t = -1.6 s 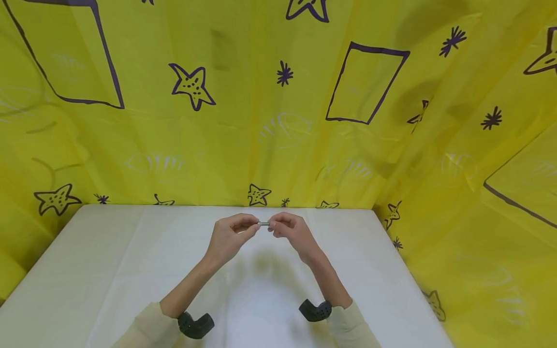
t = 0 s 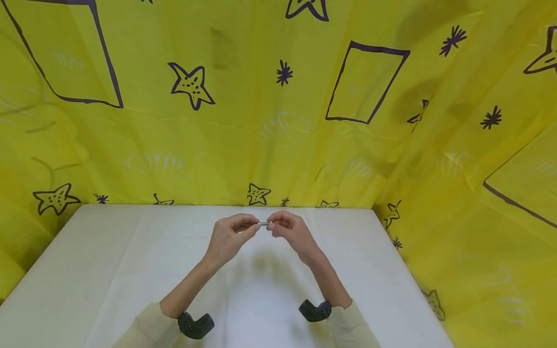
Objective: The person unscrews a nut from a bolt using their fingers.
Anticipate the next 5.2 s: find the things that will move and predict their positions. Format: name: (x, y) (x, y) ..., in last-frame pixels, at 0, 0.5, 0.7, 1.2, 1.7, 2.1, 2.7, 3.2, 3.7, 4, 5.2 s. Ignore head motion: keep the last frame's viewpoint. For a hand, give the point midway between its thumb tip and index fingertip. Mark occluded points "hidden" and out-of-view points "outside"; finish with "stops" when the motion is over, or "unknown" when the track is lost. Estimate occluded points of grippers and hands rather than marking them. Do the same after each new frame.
silver metal bolt: (263, 223) (263, 223) (263, 223) (263, 222) (264, 223) (263, 223) (263, 222) (263, 222) (264, 222) (263, 222) (256, 236)
small silver nut: (270, 223) (270, 223) (270, 223) (271, 222) (272, 223) (271, 223) (270, 223) (272, 223) (273, 223) (273, 223) (269, 243)
left hand: (262, 226) (262, 225) (262, 225) (263, 225) (263, 225) (263, 225) (261, 225) (263, 225) (265, 225) (263, 225) (255, 238)
right hand: (272, 225) (272, 223) (272, 224) (273, 223) (273, 226) (273, 223) (273, 221) (273, 226) (274, 222) (274, 225) (273, 245)

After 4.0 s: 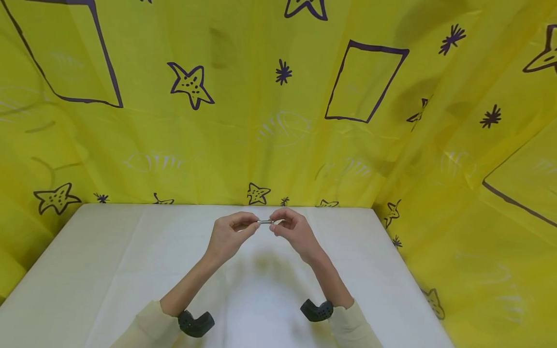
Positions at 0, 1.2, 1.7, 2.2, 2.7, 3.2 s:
silver metal bolt: (263, 221) (256, 235) (258, 247) (256, 254) (253, 261) (253, 264)
small silver nut: (272, 222) (269, 242) (270, 250) (270, 256) (269, 262) (268, 263)
left hand: (263, 224) (255, 237) (257, 250) (256, 257) (253, 261) (253, 265)
right hand: (274, 224) (273, 244) (273, 252) (273, 259) (272, 265) (271, 265)

